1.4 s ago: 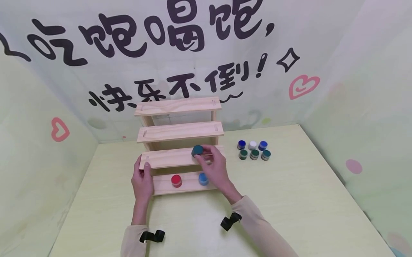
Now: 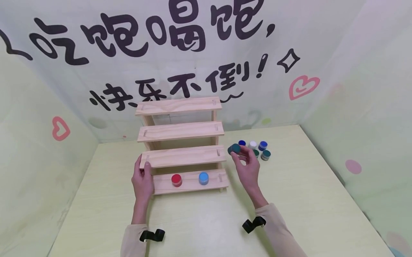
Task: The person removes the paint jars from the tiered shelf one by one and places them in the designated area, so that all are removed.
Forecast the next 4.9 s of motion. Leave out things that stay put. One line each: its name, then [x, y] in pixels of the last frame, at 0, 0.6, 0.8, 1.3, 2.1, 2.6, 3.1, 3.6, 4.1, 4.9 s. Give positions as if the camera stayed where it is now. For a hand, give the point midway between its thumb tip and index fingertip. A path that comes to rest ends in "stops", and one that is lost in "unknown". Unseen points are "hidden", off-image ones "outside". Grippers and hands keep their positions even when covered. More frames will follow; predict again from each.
dark green paint jar: [234, 150] [245, 156] [247, 161] [248, 165] stops
right hand: [236, 151] [247, 157] [249, 161] [249, 165] [253, 163] [246, 166] [235, 170] [220, 175] [209, 177] [203, 179]

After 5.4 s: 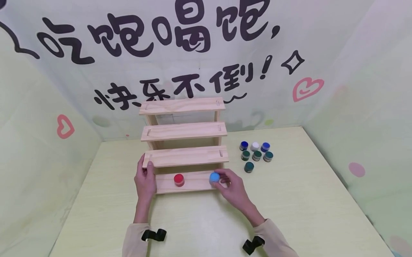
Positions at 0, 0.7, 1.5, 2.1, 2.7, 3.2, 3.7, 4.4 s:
light blue paint jar: [214, 178] [224, 177] [235, 173] [247, 166] [257, 163] [260, 163] stops
right hand: [214, 179] [223, 177] [236, 173] [249, 166] [258, 162] [262, 161] stops

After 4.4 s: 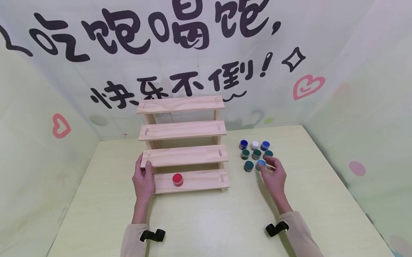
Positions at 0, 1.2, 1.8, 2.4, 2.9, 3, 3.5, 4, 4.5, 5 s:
red paint jar: [178, 179] [178, 179] [178, 179] [178, 179] [178, 179] [178, 179] [178, 180] [178, 179] [181, 182] [188, 179]
right hand: [264, 161] [243, 160] [223, 164] [197, 171] [180, 178] [177, 179] [176, 181] [176, 181] [179, 184] [186, 182]

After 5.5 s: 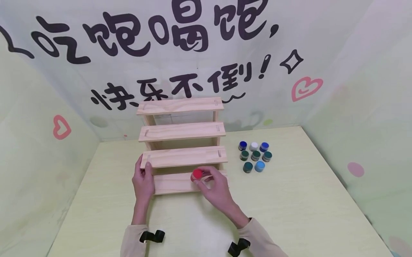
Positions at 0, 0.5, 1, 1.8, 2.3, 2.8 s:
red paint jar: [196, 176] [215, 169] [228, 165] [265, 158] [274, 163] [273, 165]
right hand: [196, 177] [215, 169] [229, 166] [266, 159] [276, 162] [275, 165]

